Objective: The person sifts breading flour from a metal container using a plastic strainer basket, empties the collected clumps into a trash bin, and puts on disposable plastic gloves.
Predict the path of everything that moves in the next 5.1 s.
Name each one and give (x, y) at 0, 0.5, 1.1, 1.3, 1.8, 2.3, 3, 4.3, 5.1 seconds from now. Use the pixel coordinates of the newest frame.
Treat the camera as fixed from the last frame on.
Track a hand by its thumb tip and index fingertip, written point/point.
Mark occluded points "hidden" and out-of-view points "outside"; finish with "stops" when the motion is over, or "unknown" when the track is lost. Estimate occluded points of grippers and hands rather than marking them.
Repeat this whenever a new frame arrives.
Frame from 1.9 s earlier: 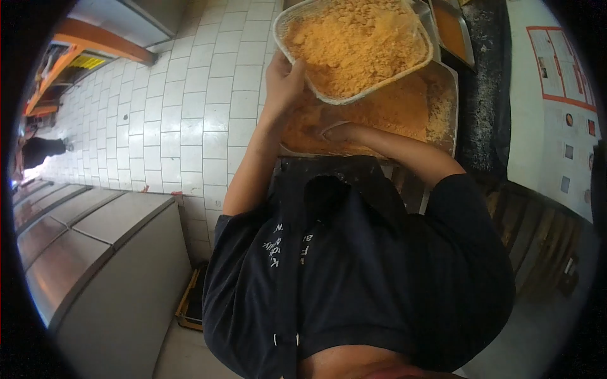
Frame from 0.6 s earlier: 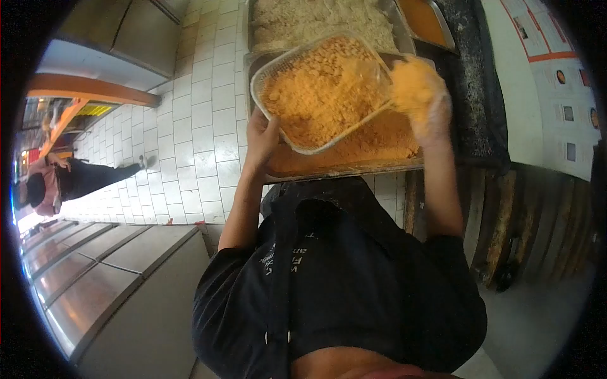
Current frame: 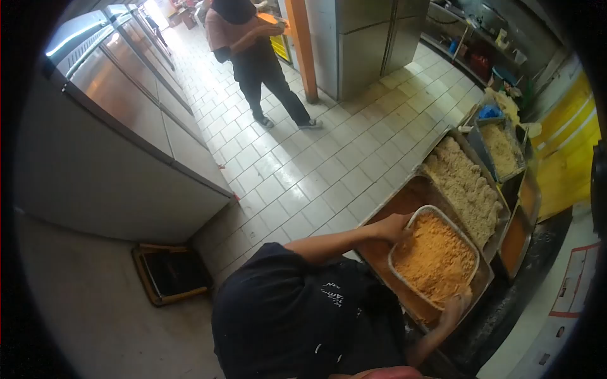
white plastic strainer basket: (433, 258) (428, 254) (430, 266) (431, 285) (431, 265) (434, 273) (429, 259) (434, 245) (427, 223)
orange breading flour clumps: (433, 259) (428, 256) (430, 269) (430, 286) (430, 265) (433, 274) (428, 260) (433, 246) (427, 226)
left hand: (407, 227)/(411, 215) (408, 242)/(404, 234) (420, 246)/(415, 243) (414, 255)/(408, 250) (414, 250)/(410, 247) (414, 260)/(407, 250) (413, 245)/(408, 240) (400, 225)/(408, 216) (382, 212)/(390, 203)
right hand: (461, 285)/(463, 282) (447, 297)/(450, 292) (445, 301)/(440, 300) (446, 307)/(440, 305) (448, 302)/(447, 301) (448, 303)/(448, 301) (446, 298)/(448, 298) (449, 287)/(446, 288) (390, 266)/(390, 266)

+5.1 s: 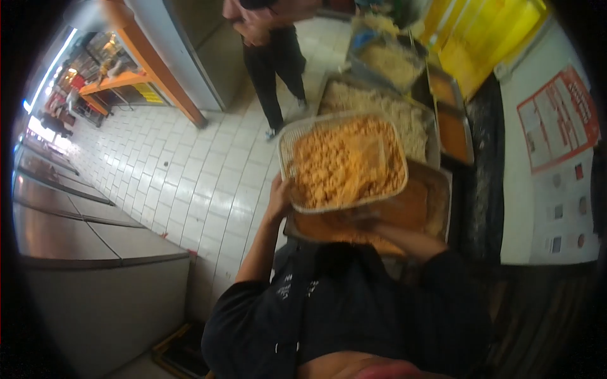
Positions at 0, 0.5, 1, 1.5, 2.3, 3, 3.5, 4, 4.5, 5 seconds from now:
left hand: (291, 178)/(295, 166) (291, 182)/(297, 170) (287, 176)/(297, 169) (290, 179)/(297, 173) (290, 181)/(297, 171) (290, 168)/(296, 161) (292, 173)/(298, 162) (291, 174)/(296, 163) (298, 180)/(307, 177) (293, 171)/(301, 169)
right hand: (343, 223)/(344, 224) (335, 229)/(333, 231) (402, 200)/(400, 201) (326, 214)/(325, 210) (362, 204)/(361, 209) (426, 171)/(417, 158) (364, 224)/(362, 224) (309, 211)/(309, 207) (335, 217)/(330, 213) (429, 218)/(417, 213)

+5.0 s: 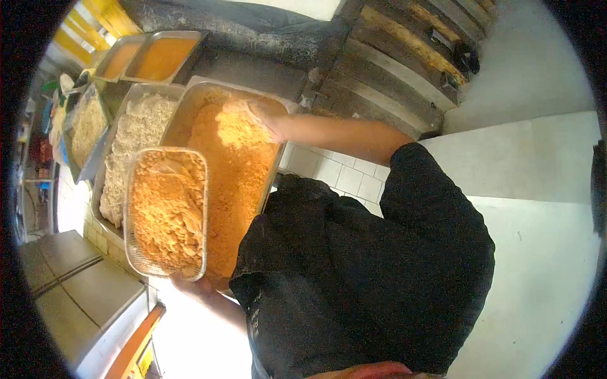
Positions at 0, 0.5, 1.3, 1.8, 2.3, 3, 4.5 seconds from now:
white plastic strainer basket: (167, 212) (127, 240) (162, 182) (154, 209) (163, 187) (159, 197) (100, 251)
orange breading flour clumps: (169, 210) (128, 240) (164, 183) (156, 210) (164, 187) (161, 189) (100, 251)
left hand: (170, 269)/(168, 257) (132, 289)/(131, 277) (147, 247)/(141, 244) (146, 261)/(146, 258) (150, 255)/(147, 250) (150, 261)/(149, 257) (118, 310)/(111, 297)
right hand: (224, 111)/(215, 125) (111, 195)/(121, 189) (191, 120)/(192, 120) (191, 130)/(194, 125) (187, 133)/(191, 128) (187, 130)/(192, 124) (164, 254)/(162, 249)

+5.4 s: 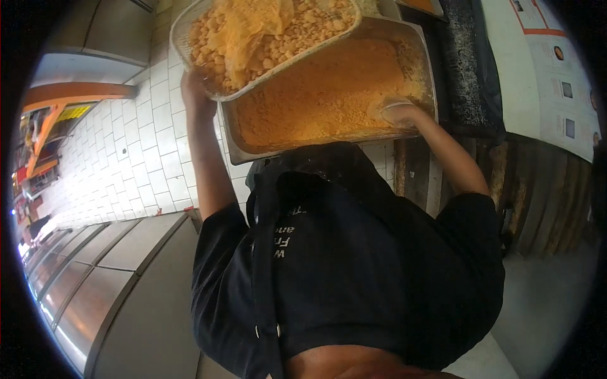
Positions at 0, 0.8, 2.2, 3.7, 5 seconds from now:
white plastic strainer basket: (264, 36) (266, 30) (262, 31) (320, 48) (365, 42)
orange breading flour clumps: (264, 36) (268, 31) (264, 32) (322, 49) (365, 44)
left hand: (201, 69)/(205, 57) (203, 66)/(210, 55) (200, 60)/(209, 46) (267, 53)/(263, 51) (326, 40)/(319, 42)
right hand: (383, 116)/(379, 113) (256, 94)/(257, 93) (393, 12)/(373, 1) (391, 54)/(388, 49) (425, 62)/(430, 59)

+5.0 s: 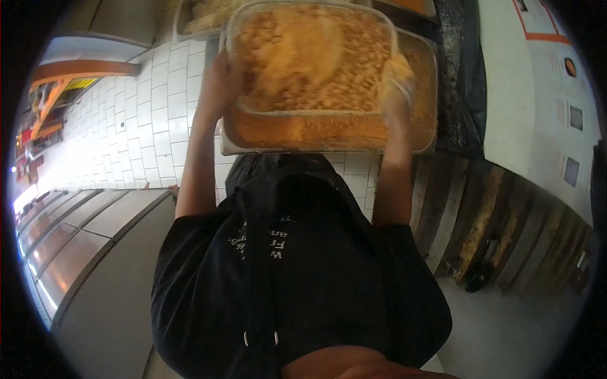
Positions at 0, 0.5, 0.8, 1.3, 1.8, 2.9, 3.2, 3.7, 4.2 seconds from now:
white plastic strainer basket: (312, 59) (342, 79) (364, 91) (119, 83) (99, 122) hidden outside outside outside
orange breading flour clumps: (312, 61) (342, 82) (364, 93) (161, 50) (108, 119) hidden outside outside outside
left hand: (253, 63)/(252, 63) (280, 84)/(277, 80) (306, 88)/(307, 74) (56, 99)/(72, 81) (76, 128)/(84, 121) (117, 4)/(122, 3) unknown
right hand: (394, 81)/(403, 78) (410, 96)/(412, 89) (429, 106)/(428, 99) (230, 5)/outside (109, 113)/(112, 102) outside outside outside outside

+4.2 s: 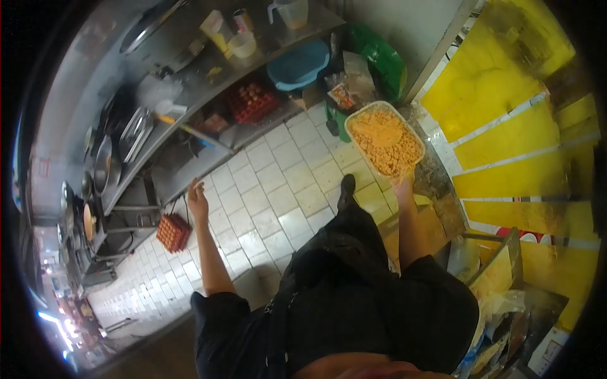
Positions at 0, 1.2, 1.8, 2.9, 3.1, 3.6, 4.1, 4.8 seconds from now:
white plastic strainer basket: (384, 140) (382, 110) (372, 99) (370, 107) (364, 103) (363, 90) (374, 107) (432, 369)
orange breading flour clumps: (385, 142) (375, 128) (362, 132) stops
left hand: (203, 187)/(201, 180) (369, 99)/(374, 91) (358, 121)/(359, 116) (355, 123)/(360, 119) (346, 113)/(347, 112) (296, 138)/(295, 139) (297, 138)/(298, 141) (356, 195)/(353, 190)
right hand: (408, 158)/(402, 151) (383, 121)/(390, 115) (373, 106)/(378, 104) (376, 121)/(378, 112) (373, 115)/(375, 106) (373, 100)/(374, 94) (378, 123)/(381, 121) outside

